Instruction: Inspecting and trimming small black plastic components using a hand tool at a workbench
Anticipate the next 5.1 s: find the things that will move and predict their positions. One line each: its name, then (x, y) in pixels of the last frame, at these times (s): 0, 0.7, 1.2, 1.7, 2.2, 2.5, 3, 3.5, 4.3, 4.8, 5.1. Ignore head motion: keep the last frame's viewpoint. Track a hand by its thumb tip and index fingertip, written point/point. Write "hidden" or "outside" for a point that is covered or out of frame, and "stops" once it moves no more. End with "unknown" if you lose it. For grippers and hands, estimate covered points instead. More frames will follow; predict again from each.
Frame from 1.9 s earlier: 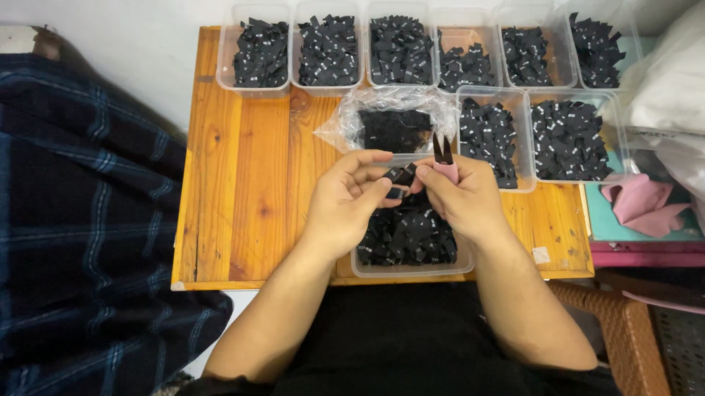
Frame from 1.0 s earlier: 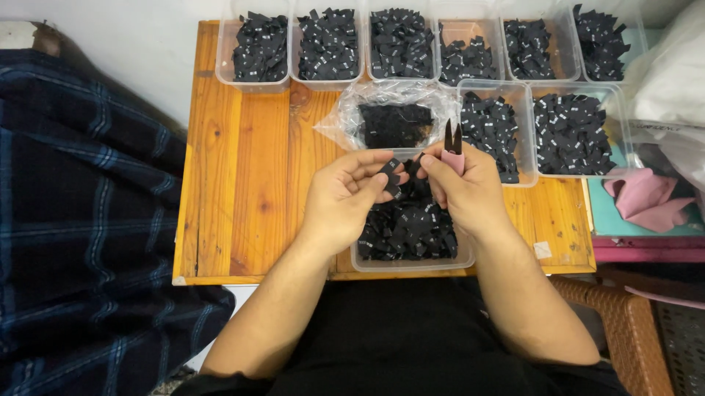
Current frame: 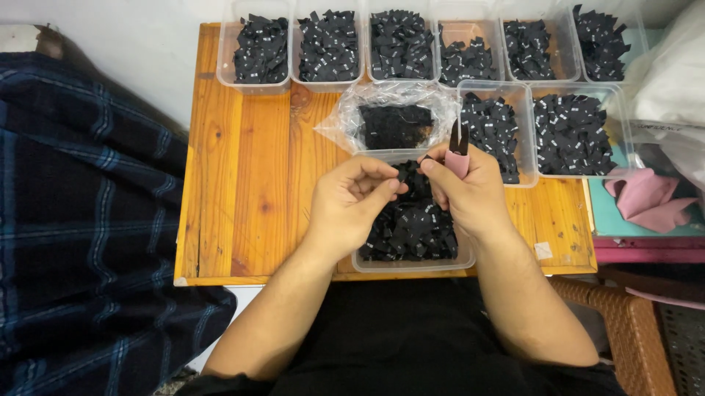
pink thread snips: (457, 156) (471, 155) (473, 157) (451, 166) (444, 168) (447, 164) (446, 161) (457, 157) (458, 156) (450, 139) (418, 152)
small black label: (402, 175) (404, 166) (394, 51) hidden hidden hidden hidden hidden hidden hidden hidden
small black label: (416, 167) (431, 159) (437, 160) (413, 165) (406, 165) (406, 157) (414, 156) (410, 151) (413, 155) (404, 138) (396, 135)
left hand: (396, 183)/(397, 172) (397, 174)/(396, 155) (403, 53)/(405, 39) (408, 168)/(417, 144) (410, 178)/(412, 143) (401, 158)/(404, 130) (415, 148)/(410, 139) (407, 157)/(399, 150) (407, 156)/(409, 147) (399, 145)/(402, 138) (393, 136)/(396, 130)
right hand: (424, 162)/(424, 164) (434, 156)/(436, 154) (436, 158)/(439, 160) (415, 160)/(416, 159) (412, 163)/(411, 162) (415, 159)/(413, 150) (408, 167)/(413, 152) (414, 155)/(419, 145) (420, 154)/(422, 151) (445, 142)/(424, 135) (419, 155)/(402, 163)

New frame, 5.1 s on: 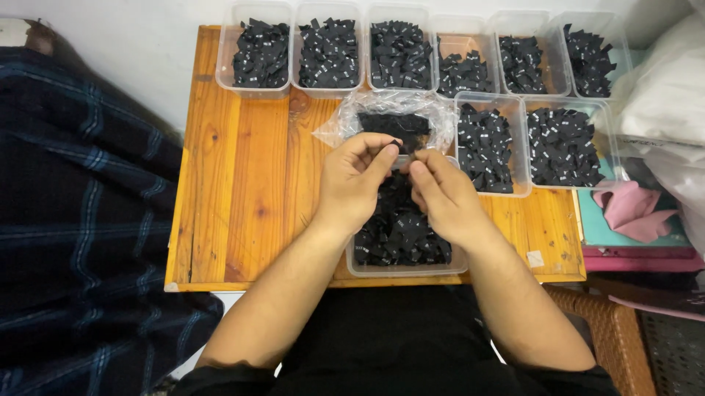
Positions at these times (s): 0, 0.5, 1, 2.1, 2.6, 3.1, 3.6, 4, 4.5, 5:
pink thread snips: (418, 161) (413, 160) (411, 160) (426, 153) (435, 155) (457, 159) (460, 158) (459, 168) (462, 169) (446, 176)
small black label: (398, 144) (397, 141) (396, 140) (386, 140) (385, 139) (405, 140) (389, 57) (384, 64) hidden hidden
left hand: (394, 145)/(398, 139) (391, 143)/(394, 142) (392, 142)/(396, 141) (368, 143)/(391, 130) (368, 143)/(389, 129) (402, 147)/(403, 134) (387, 61)/(394, 57) (386, 71)/(394, 60) (375, 158)/(378, 158) (380, 199)/(378, 192)
right hand: (419, 164)/(402, 171) (413, 159)/(402, 177) (411, 160)/(401, 180) (428, 153)/(410, 159) (431, 157)/(414, 156) (442, 164)/(428, 155) (444, 167)/(431, 161) (441, 175)/(431, 170) (438, 170)/(428, 155) (424, 175)/(415, 162)

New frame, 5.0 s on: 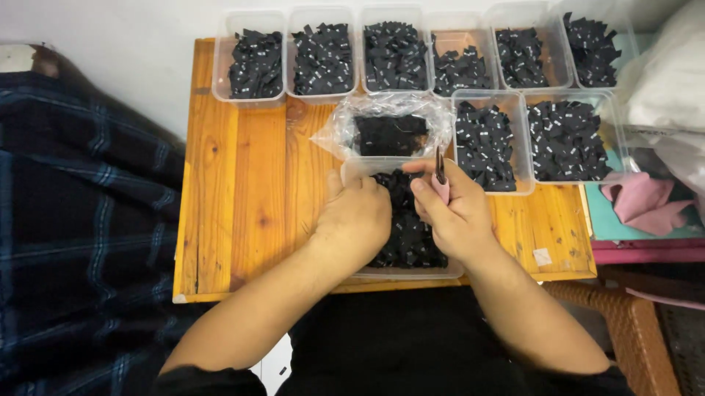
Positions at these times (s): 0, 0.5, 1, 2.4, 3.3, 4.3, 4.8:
pink thread snips: (441, 180) (435, 182) (434, 182) (430, 178) (408, 201) (417, 205) (441, 211)
small black label: hidden hidden hidden (384, 212) (383, 198) (389, 196) (393, 207)
left hand: (378, 205)/(376, 197) (380, 196)/(379, 198) (381, 191)/(379, 196) (384, 226)/(388, 212) (378, 198)/(386, 197) (389, 199)/(401, 188) (400, 213)/(402, 202)
right hand: (418, 180)/(408, 167) (411, 185)/(401, 171) (411, 181)/(402, 168) (408, 177)/(399, 169) (381, 205)/(383, 190) (386, 209)/(390, 197) (409, 219)/(430, 212)

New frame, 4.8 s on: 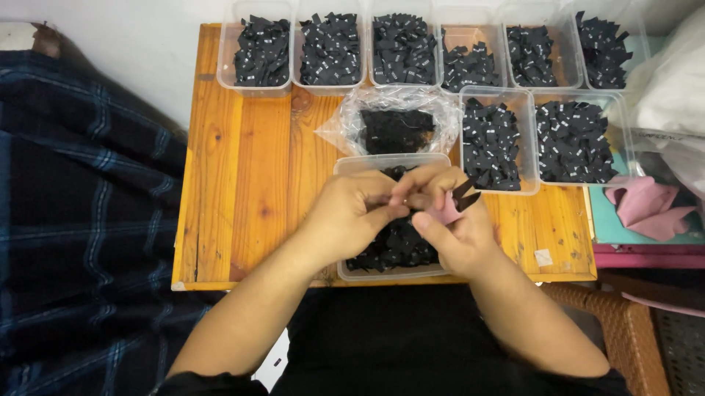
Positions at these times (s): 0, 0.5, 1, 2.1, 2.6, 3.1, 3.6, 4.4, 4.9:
pink thread snips: (449, 206) (444, 207) (409, 186) (426, 180) (442, 177) (451, 171) (446, 178) (423, 177) (426, 174)
small black label: (399, 200) hidden hidden (396, 189) (405, 183) (415, 175) (411, 174) (400, 170) (400, 169)
left hand: (406, 207)/(409, 196) (404, 223)/(418, 209) (363, 209)/(367, 197) (392, 201)/(390, 189) (405, 193)/(402, 167) (412, 184)/(411, 165) (404, 181)/(406, 167) (393, 172)/(400, 170) (405, 177)/(404, 161)
right hand: (416, 213)/(438, 206) (400, 218)/(422, 221) (384, 193)/(388, 187) (408, 181)/(408, 174) (413, 187)/(416, 173) (417, 177)/(420, 169) (417, 183)/(417, 177) (428, 178)/(407, 180) (435, 166)/(407, 183)

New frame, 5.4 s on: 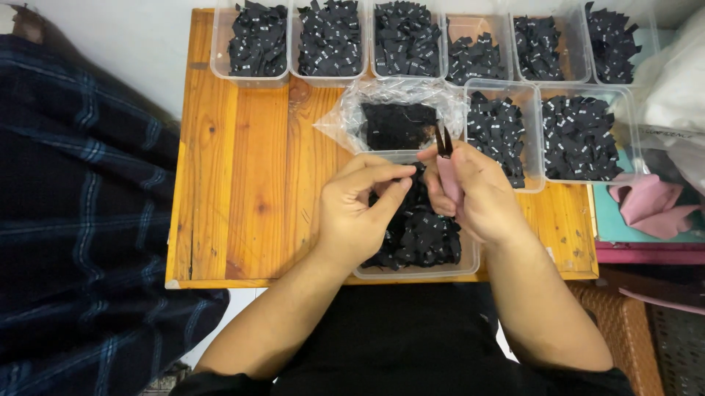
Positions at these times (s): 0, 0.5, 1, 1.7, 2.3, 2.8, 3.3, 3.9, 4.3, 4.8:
pink thread snips: (446, 165) (452, 169) (438, 172) (435, 169) (519, 213) hidden hidden (481, 179) (480, 185) (486, 184)
small black label: (412, 176) (401, 179) (410, 182) (410, 183) (417, 184) (430, 194) stops
left hand: (410, 178)/(411, 167) (401, 180)/(394, 173) (409, 184)/(408, 175) (413, 187)/(408, 173) (416, 185)/(414, 176) (429, 190)/(432, 185) (421, 189)/(431, 189) (427, 206)/(415, 176) (423, 202)/(420, 182) (419, 203)/(417, 184)
right hand: (458, 154)/(424, 155) (461, 151)/(429, 163) (443, 167)/(415, 162) (430, 185)/(418, 160) (409, 220)/(403, 208) (652, 392)/(636, 391) (682, 374)/(661, 392) (431, 193)/(429, 176) (431, 193)/(433, 194) (437, 185)/(435, 190)

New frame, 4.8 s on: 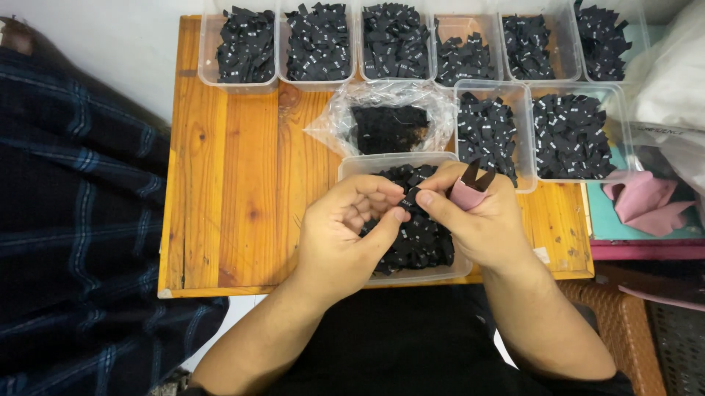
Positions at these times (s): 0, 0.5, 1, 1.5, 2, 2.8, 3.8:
pink thread snips: (469, 191) (467, 180) (442, 194) (472, 173) (464, 181) (440, 186) (445, 194)
small black label: (410, 201) (392, 174) hidden hidden hidden hidden hidden
left hand: (402, 212)/(399, 194) (391, 177)/(389, 159) (384, 60)/(392, 53) (394, 168)/(402, 163) (378, 181)/(380, 184) (394, 202)/(388, 198) (391, 198)/(400, 192)
right hand: (422, 193)/(420, 198) (425, 181)/(416, 161) (410, 200)/(405, 186) (448, 168)/(428, 173) (438, 178)/(424, 180) (404, 192)/(406, 182) (408, 202)/(410, 196)

